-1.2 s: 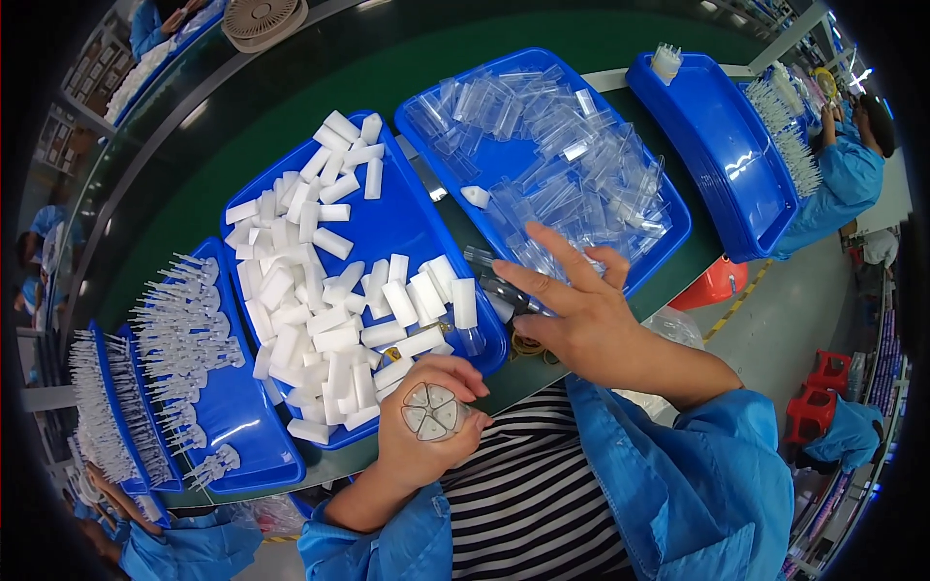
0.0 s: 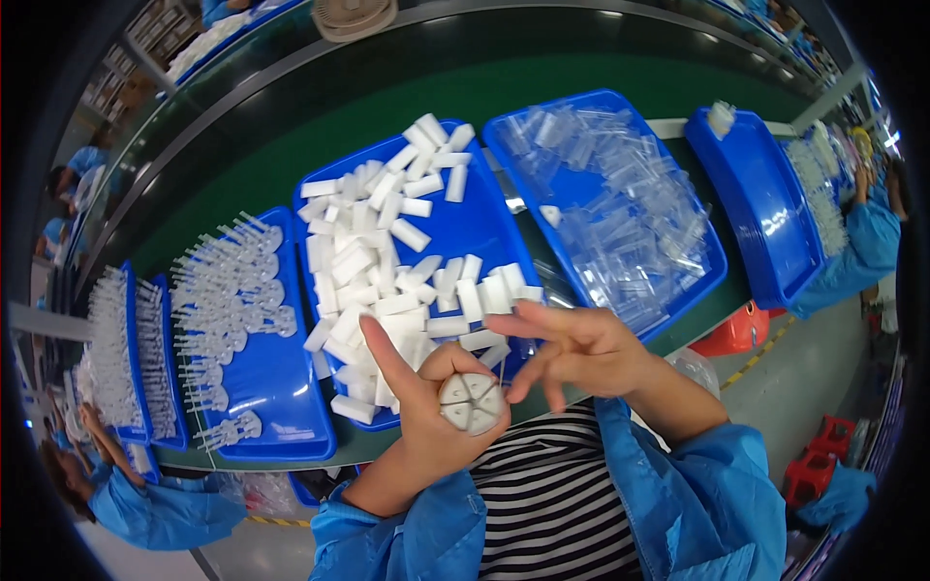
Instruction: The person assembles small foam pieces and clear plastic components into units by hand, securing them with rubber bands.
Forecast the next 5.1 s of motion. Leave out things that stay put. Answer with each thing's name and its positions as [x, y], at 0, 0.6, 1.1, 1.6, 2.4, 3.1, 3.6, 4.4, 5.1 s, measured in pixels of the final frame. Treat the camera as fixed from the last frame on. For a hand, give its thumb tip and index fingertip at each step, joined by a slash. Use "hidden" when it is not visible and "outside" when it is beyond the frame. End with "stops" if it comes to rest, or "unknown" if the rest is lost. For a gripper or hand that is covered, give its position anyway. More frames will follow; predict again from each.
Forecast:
round foam and clear plastic assembly: [471, 402] [540, 408] [764, 116] [751, 124] [738, 128] stops
white plastic base with prongs: hidden hidden hidden hidden [320, 378] [400, 391] [446, 397] [470, 399] [483, 404]
white foam wedge: hidden hidden hidden hidden [469, 268] [473, 270] [496, 313] [512, 345] [507, 377]
left hand: [506, 392]/[365, 310] [535, 428]/[496, 334] [485, 441]/[414, 388] [296, 368]/[291, 351] [320, 399]/[296, 392] [396, 409]/[376, 389] [438, 422]/[433, 396] [463, 414]/[461, 395] [475, 419]/[476, 387]
right hand: [567, 347]/[521, 279] [528, 429]/[524, 395] [771, 117]/[786, 103] [748, 104]/[761, 92] [484, 273]/[472, 264] [489, 275]/[470, 262] [516, 323]/[486, 314] [511, 334]/[502, 330] [517, 380]/[504, 357]

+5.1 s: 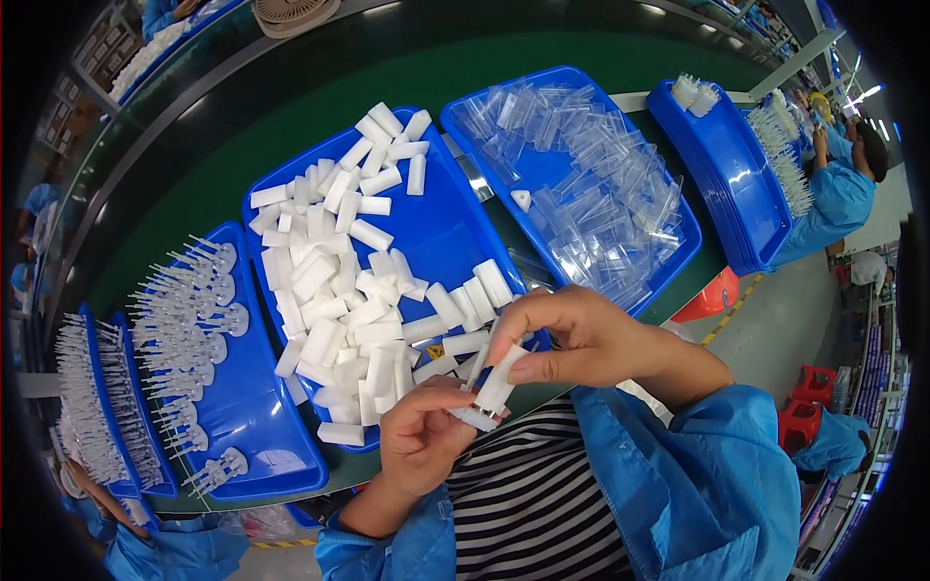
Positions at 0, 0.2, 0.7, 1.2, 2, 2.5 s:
white plastic base with prongs: [477, 411] [479, 412] [491, 418] [473, 393] stops
white foam wedge: [500, 381] [497, 393] [504, 406] [484, 377] [469, 370] [477, 373]
clear plastic sleeve: hidden hidden hidden hidden [555, 228] [525, 306]
left hand: [471, 427]/[467, 395] [480, 432]/[466, 387] [499, 443]/[489, 402] [472, 422]/[469, 389] [463, 408]/[452, 355] [469, 411]/[461, 360]
right hand: [512, 382]/[493, 359] [511, 388]/[492, 372] [507, 393]/[495, 381] [583, 233]/[580, 203] [567, 245]/[555, 215] [536, 275]/[505, 238]

